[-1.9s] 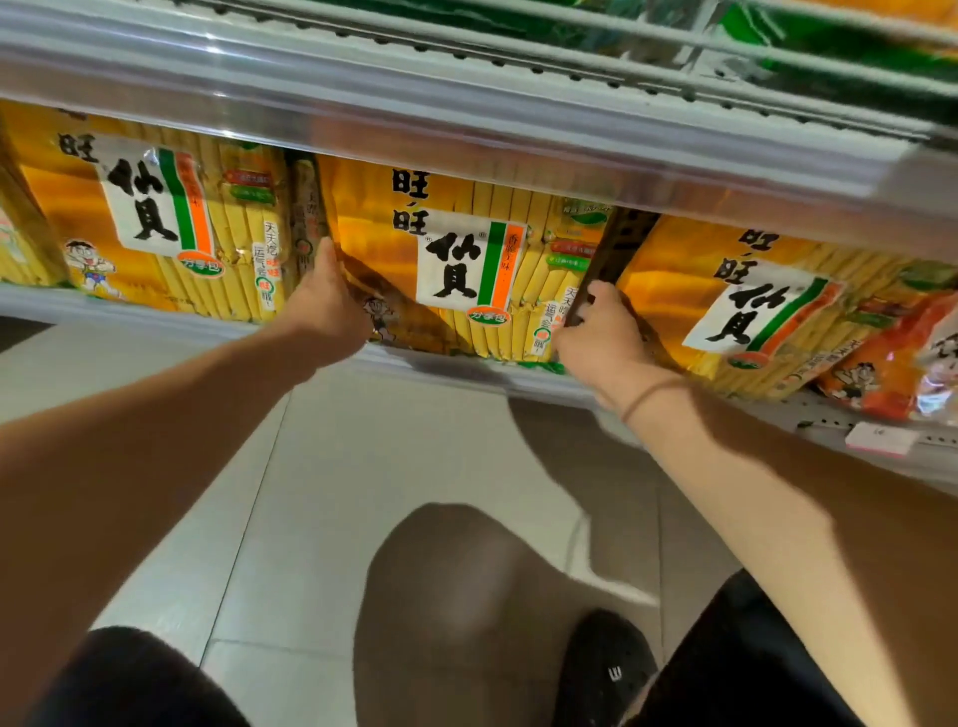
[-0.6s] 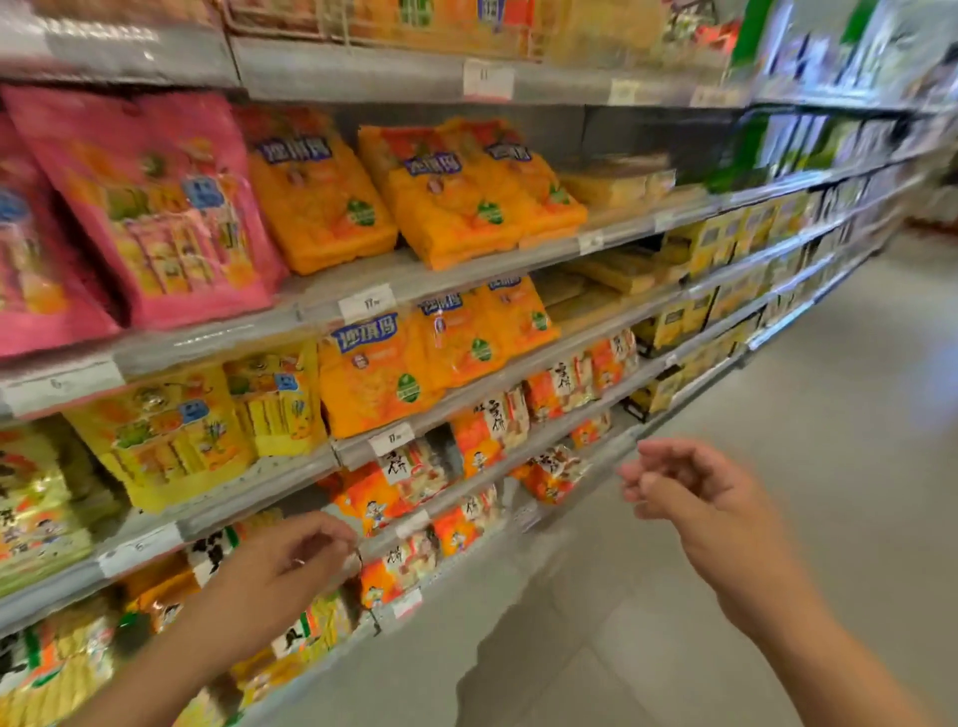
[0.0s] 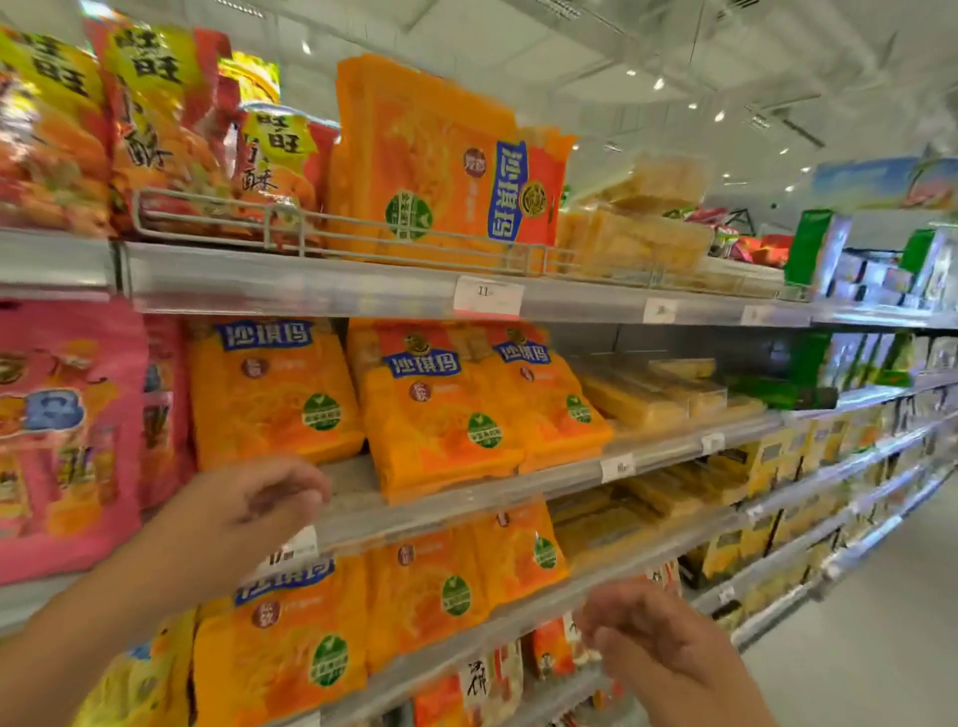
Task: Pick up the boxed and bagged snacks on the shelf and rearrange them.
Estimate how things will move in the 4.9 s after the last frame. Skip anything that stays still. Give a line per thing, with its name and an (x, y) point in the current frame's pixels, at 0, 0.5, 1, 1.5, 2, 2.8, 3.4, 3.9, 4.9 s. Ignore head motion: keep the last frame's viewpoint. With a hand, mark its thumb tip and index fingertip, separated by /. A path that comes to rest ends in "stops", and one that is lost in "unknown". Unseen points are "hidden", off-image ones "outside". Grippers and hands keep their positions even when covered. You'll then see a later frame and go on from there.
large orange sachima bag: (449, 172) (449, 172) (455, 187) (469, 186) (477, 50) (297, 404) (297, 470) (287, 421) (284, 430)
left hand: (321, 503)/(338, 499) (414, 219)/(393, 173) (410, 215)/(365, 152) (510, 154)/(479, 82) (506, 38)/outside (226, 402)/(202, 382) (271, 502)/(204, 478) (267, 443)/(230, 406) (259, 451)/(219, 410)
right hand: (593, 643)/(579, 619) (545, 213)/(539, 191) (481, 162)/(499, 103) (512, 164)/(539, 107) (574, 191)/(578, 180) (407, 442)/(400, 403) (379, 459)/(385, 429) (349, 399)/(341, 400) (340, 417)/(346, 398)

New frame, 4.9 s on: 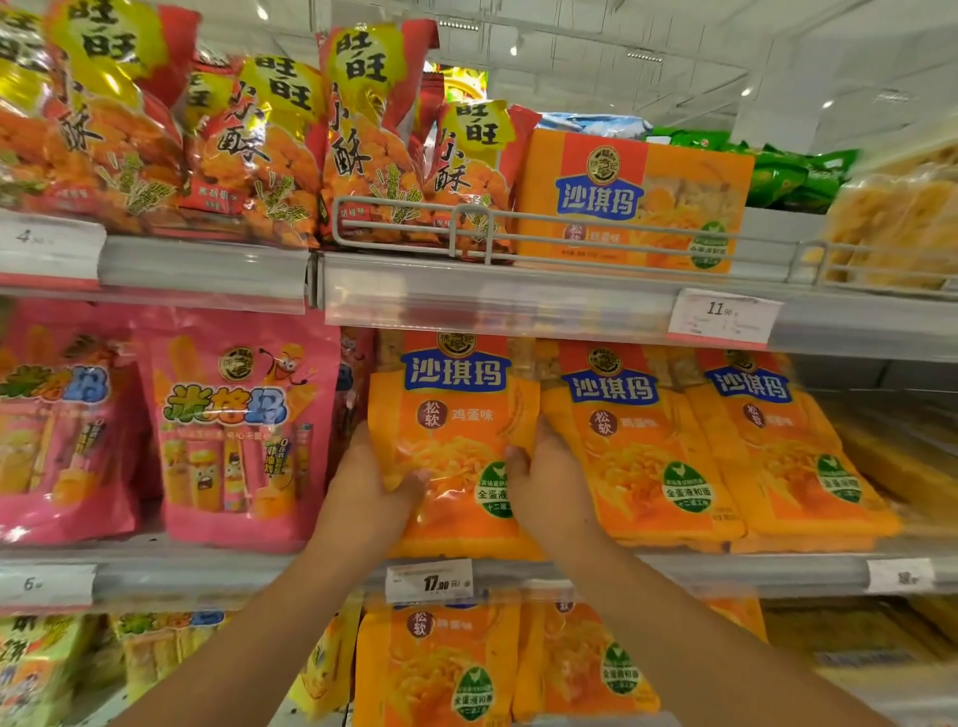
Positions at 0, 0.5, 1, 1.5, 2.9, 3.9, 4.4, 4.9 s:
small rectangular orange sachima pack: (633, 204) (633, 204) (636, 203) (635, 209) (674, 199) (734, 196) stops
white 11.90 price tag: (723, 319) (723, 319) (723, 319) (723, 319) (723, 319) (723, 319) (723, 319) (752, 316)
left hand: (426, 468)/(396, 417) (571, 279)/(594, 246) (648, 199)/(615, 241) (637, 197)/(570, 248) (619, 200)/(574, 109) (933, 310)/(889, 257) (927, 333)/(888, 270) (765, 381)/(737, 307)
right hand: (510, 441)/(518, 419) (680, 309)/(658, 294) (639, 172)/(642, 123) (607, 196)/(608, 169) (695, 173)/(676, 131) outside outside (914, 324)/(889, 268)

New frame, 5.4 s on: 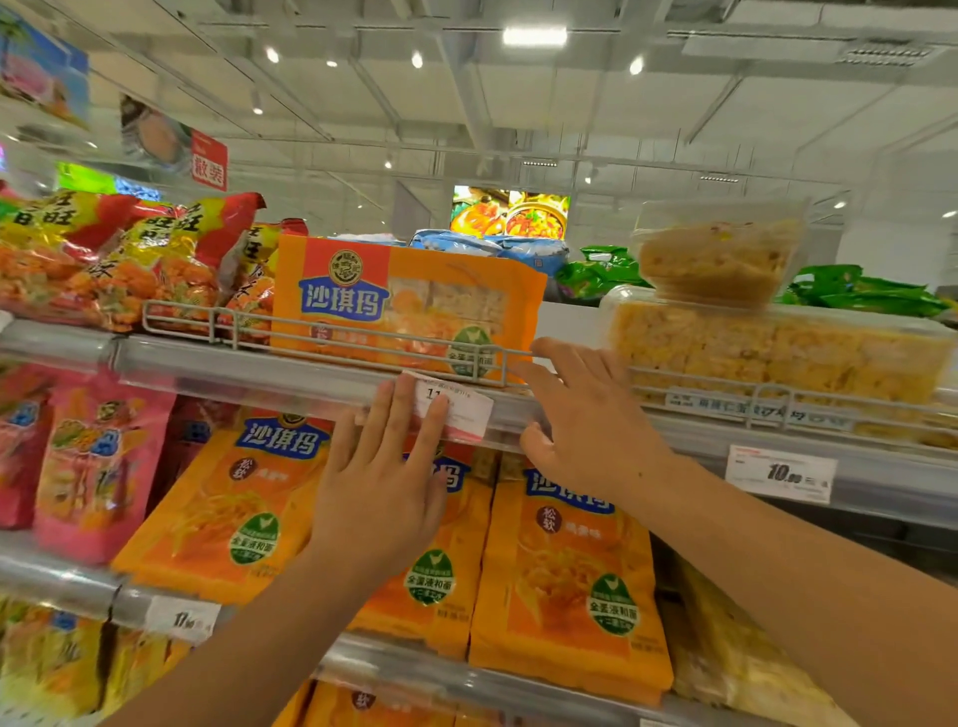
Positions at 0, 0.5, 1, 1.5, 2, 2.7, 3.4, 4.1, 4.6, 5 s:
clear box of cranberry sachima: (718, 252) (718, 252) (718, 252) (701, 246) (820, 272) outside outside outside outside outside
left hand: (441, 473)/(430, 400) (417, 493)/(410, 406) (635, 424)/(617, 347) (691, 284)/(634, 190) (784, 196)/(788, 250) outside outside outside outside outside
right hand: (533, 423)/(519, 368) (536, 431)/(518, 372) (741, 413)/(722, 345) (710, 299)/(763, 173) (850, 324)/(895, 241) outside outside outside outside outside

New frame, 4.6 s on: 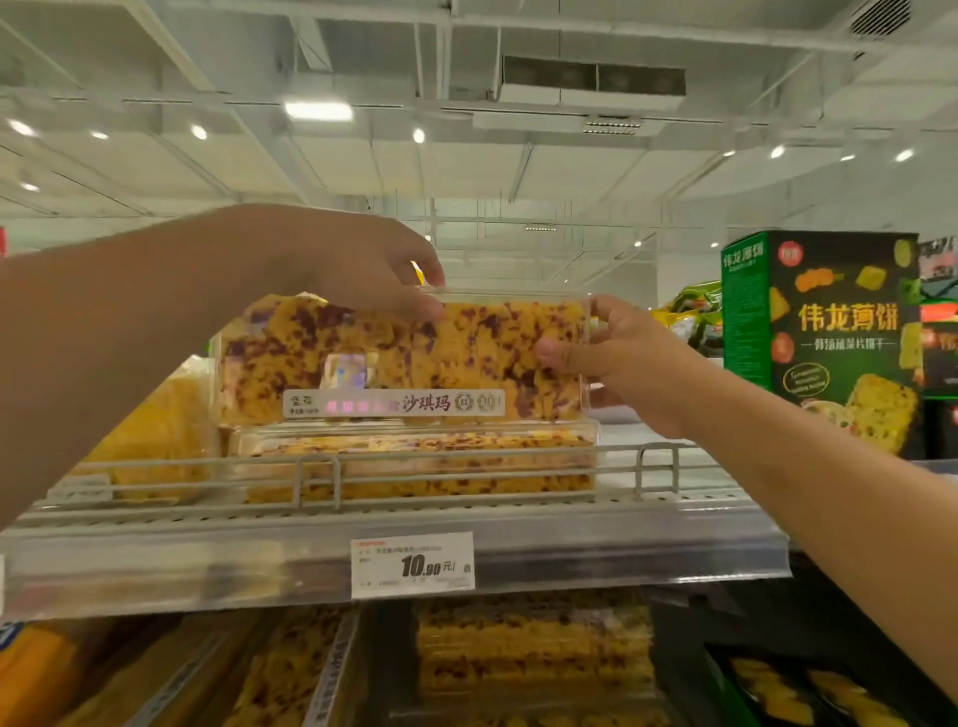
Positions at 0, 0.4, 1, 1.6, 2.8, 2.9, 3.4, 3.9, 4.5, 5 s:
clear box of cranberry sachima: (404, 360) (407, 360) (409, 358) (397, 385) stops
clear box of cranberry sachima: (292, 672) (292, 672) (292, 672) (292, 672) (292, 672) (292, 672) outside outside (519, 681) (535, 711)
left hand: (447, 314)/(442, 290) (418, 346)/(440, 277) (297, 344)/(313, 274) (277, 475)/(298, 405) outside outside outside outside outside/(375, 670) outside/(382, 694)
right hand: (537, 352)/(547, 321) (553, 364)/(549, 338) (557, 357)/(543, 345) (550, 398)/(606, 314) (475, 575)/(470, 497) (475, 573)/(471, 497) outside/(418, 708) (561, 707)/(591, 694) (663, 710)/(674, 682) outside/(686, 708)

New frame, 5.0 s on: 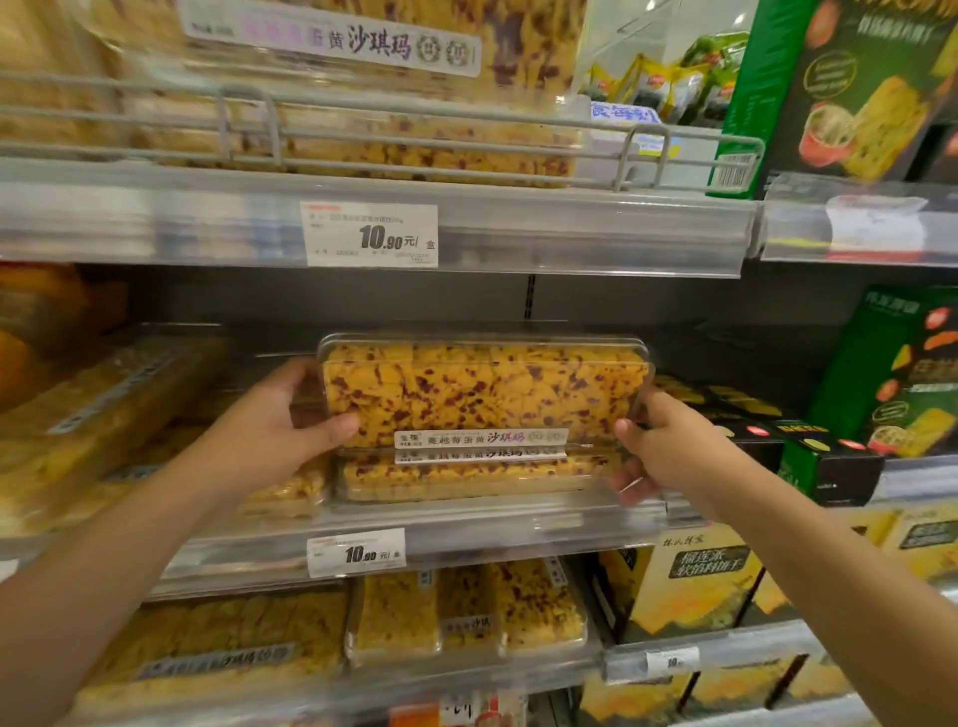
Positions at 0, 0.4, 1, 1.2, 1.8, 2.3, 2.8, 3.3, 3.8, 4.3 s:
clear box of cranberry sachima: (485, 397) (493, 402) (492, 401) (492, 401) (489, 403) (456, 408) stops
clear box of almond sachima: (97, 412) (97, 412) (97, 412) (97, 412) (97, 412) (97, 412) (100, 412) (114, 393) (160, 370) (206, 390)
left hand: (360, 427)/(348, 376) (374, 440)/(363, 372) (380, 451)/(356, 375) (380, 450)/(358, 378) (344, 456)/(314, 381) (36, 592)/(46, 598) outside outside outside (62, 533)/(70, 479)
right hand: (610, 423)/(609, 401) (621, 424)/(616, 404) (609, 451)/(615, 410) (609, 452)/(614, 415) (601, 483)/(612, 440) (203, 576)/(239, 497) outside (63, 443)/(82, 380) (204, 369)/(206, 309) (217, 382)/(243, 340)

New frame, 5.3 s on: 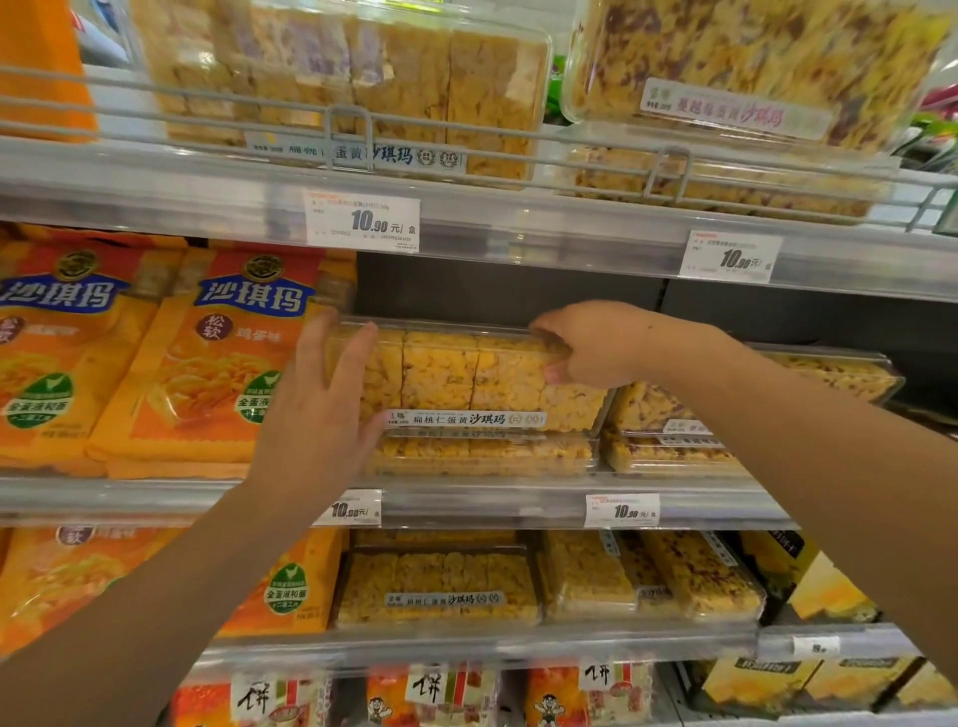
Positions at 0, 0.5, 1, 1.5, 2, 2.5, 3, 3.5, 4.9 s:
clear box of almond sachima: (587, 573) (587, 573) (587, 573) (587, 573) (586, 573) (491, 568) (442, 561) (438, 569) (441, 568)
left hand: (387, 420)/(368, 332) (384, 437)/(319, 328) (462, 601)/(488, 572) (590, 639)/(556, 606) (585, 590)/(563, 592) (426, 579)/(423, 543) (357, 559)/(347, 516) (345, 578)/(331, 554) (347, 589)/(332, 566)
right hand: (538, 376)/(531, 333) (547, 397)/(527, 304) (577, 389)/(559, 302) (656, 606)/(637, 576) (616, 643)/(600, 589) (569, 559)/(585, 523) (536, 567)/(539, 549) (541, 582)/(533, 545) (536, 554)/(532, 561)

